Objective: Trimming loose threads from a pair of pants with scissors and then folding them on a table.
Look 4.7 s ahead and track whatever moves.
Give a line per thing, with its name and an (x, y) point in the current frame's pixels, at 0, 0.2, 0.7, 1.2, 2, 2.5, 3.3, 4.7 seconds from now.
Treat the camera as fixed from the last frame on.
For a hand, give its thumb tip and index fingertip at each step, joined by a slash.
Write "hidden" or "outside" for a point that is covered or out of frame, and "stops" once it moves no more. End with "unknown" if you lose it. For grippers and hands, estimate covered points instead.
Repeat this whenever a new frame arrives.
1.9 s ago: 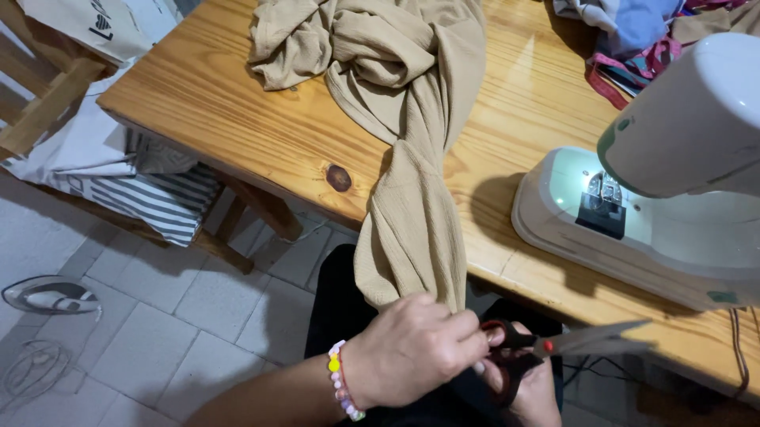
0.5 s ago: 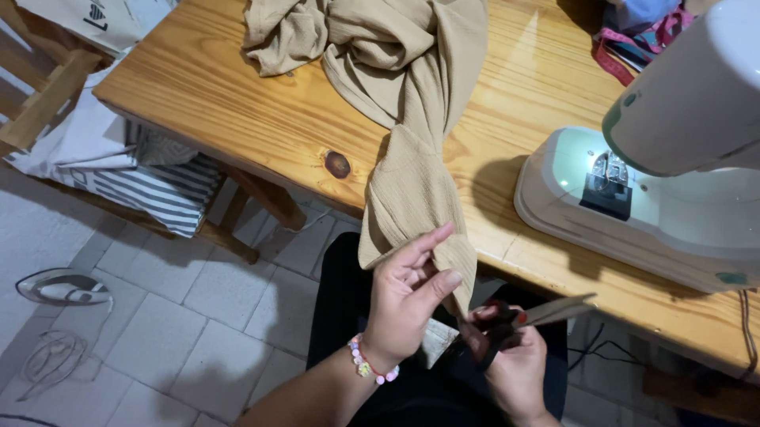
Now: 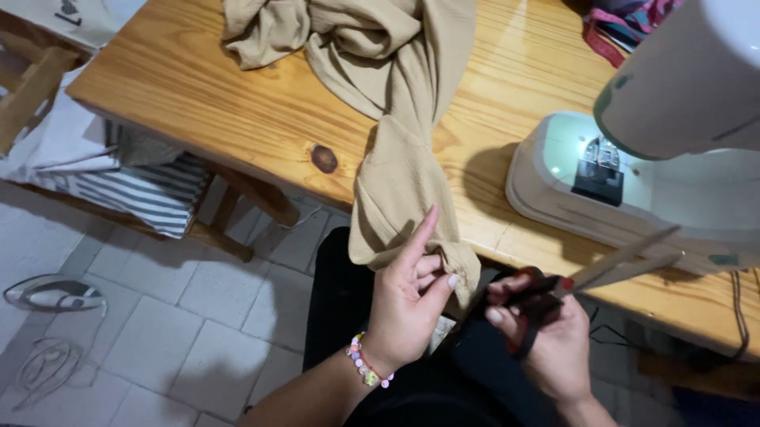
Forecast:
tan pants: (394, 113) (401, 112) (402, 115) (406, 116) stops
scissors with red and black handles: (564, 285) (544, 271) (554, 273) (554, 276) (552, 312) (517, 330) (517, 328) (522, 337)
left hand: (455, 277)/(434, 210) (460, 275)/(436, 210) (471, 277)/(456, 224) (475, 279)/(462, 229) (472, 279)/(458, 238) (477, 285)/(462, 242) (478, 286)/(462, 244) (474, 282)/(456, 242)
right hand: (490, 311)/(511, 290) (476, 297)/(500, 276) (491, 287)/(507, 278) (487, 296)/(509, 282) (510, 335)/(527, 310) (509, 372)/(538, 345) (524, 369)/(544, 349) (552, 384)/(555, 354)

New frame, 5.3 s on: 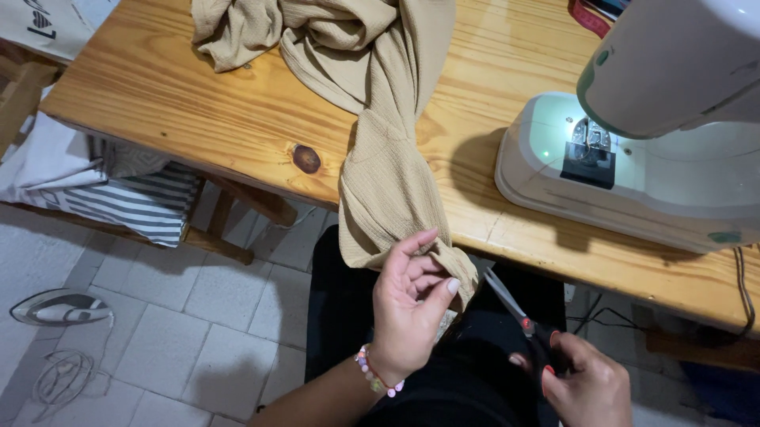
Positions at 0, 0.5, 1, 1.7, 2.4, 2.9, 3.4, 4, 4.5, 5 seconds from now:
scissors with red and black handles: (526, 324) (518, 324) (519, 322) (528, 321) (517, 318) (533, 319) (515, 322) (520, 321) (550, 303) (547, 273)
left hand: (456, 281)/(434, 234) (455, 283)/(435, 237) (456, 286)/(438, 240) (455, 280)/(436, 239) (459, 284)/(442, 243) (456, 284)/(437, 241) (456, 288)/(440, 243) (458, 288)/(443, 245) (459, 293)/(453, 249) (467, 298)/(478, 269)
right hand: (547, 367)/(552, 342) (551, 371)/(552, 338) (553, 369)/(554, 338) (559, 368)/(558, 339) (552, 363)/(552, 331) (522, 354)/(548, 348) (550, 368)/(550, 334) (544, 359)/(549, 338) (509, 352)/(512, 330) (482, 303)/(497, 285)

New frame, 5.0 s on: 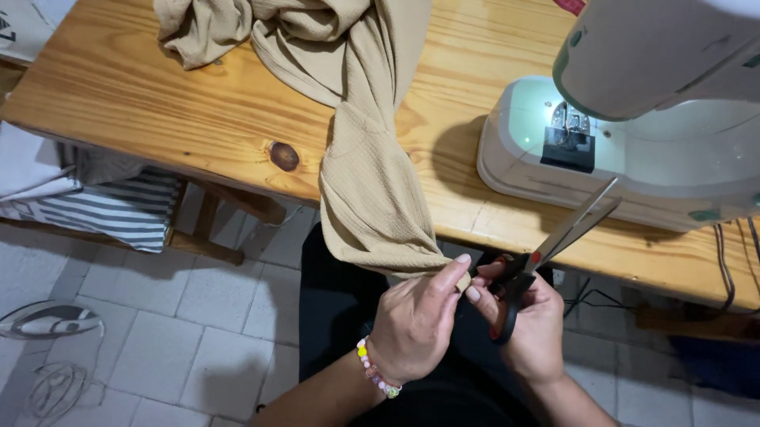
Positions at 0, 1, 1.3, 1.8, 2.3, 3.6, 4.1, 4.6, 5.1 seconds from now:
tan pants: (359, 113) (360, 112) (359, 92) (337, 61) (342, 62) (329, 14) outside outside outside
scissors with red and black handles: (534, 260) (584, 289) (526, 294) (507, 293) (504, 296) hidden hidden hidden hidden
left hand: (455, 289)/(464, 259) (449, 273)/(429, 224) (393, 218)/(365, 167) (359, 161)/(343, 109) (366, 148)/(353, 96) (449, 232)/(425, 231) (351, 125)/(364, 130) outside outside
right hand: (471, 292)/(486, 274) (516, 304)/(531, 288) (495, 331)/(501, 309) (484, 331)/(493, 303) (484, 331)/(502, 296) unknown

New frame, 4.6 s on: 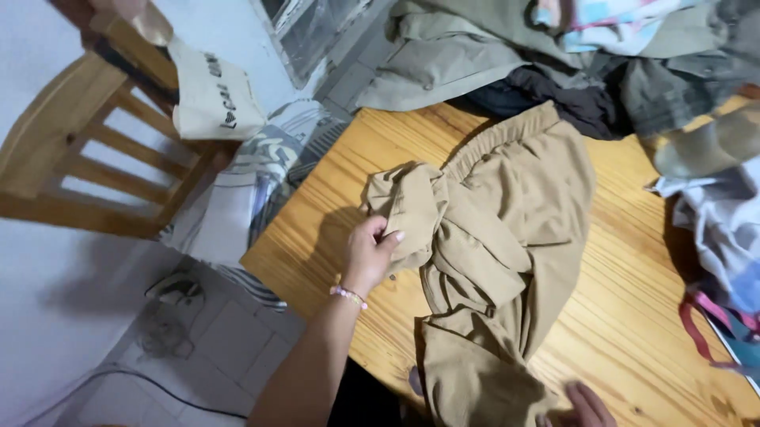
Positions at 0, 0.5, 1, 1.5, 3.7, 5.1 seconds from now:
tan pants: (489, 243) (452, 228) (463, 225) (499, 257) (489, 248) (486, 237)
scissors with red and black handles: hidden hidden hidden hidden outside (490, 367)
left hand: (402, 232)/(393, 235) (365, 238)/(391, 239) (349, 205)/(351, 210) (424, 262)/(432, 257) (454, 307)/(453, 307) (403, 280)/(417, 286)
right hand: (538, 403)/(553, 382) (411, 268)/(410, 267) (523, 305)/(522, 337) (513, 337)/(516, 333) outside (475, 414)/(483, 419)

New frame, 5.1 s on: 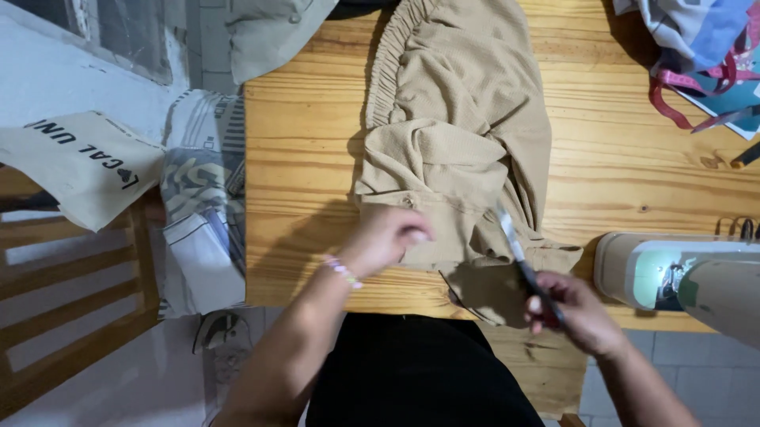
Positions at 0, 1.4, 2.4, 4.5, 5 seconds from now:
tan pants: (457, 148) (459, 159) (460, 169) hidden outside
scissors with red and black handles: (522, 263) (599, 167) stops
left hand: (405, 235)/(422, 233) (362, 249)/(368, 244) (350, 248)/(345, 250) unknown
right hand: (528, 303)/(536, 301) (503, 251)/(497, 229) (532, 265)/(534, 279) unknown

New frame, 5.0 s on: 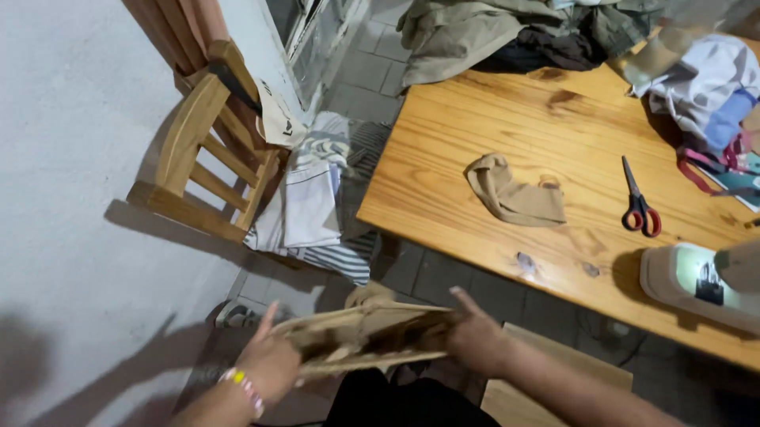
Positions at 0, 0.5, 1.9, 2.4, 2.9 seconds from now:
tan pants: (368, 332) (412, 305) hidden hidden (461, 383)
left hand: (298, 373)/(292, 374) (303, 340)/(308, 323) unknown
right hand: (460, 352)/(463, 355) (479, 411)/(488, 401) unknown

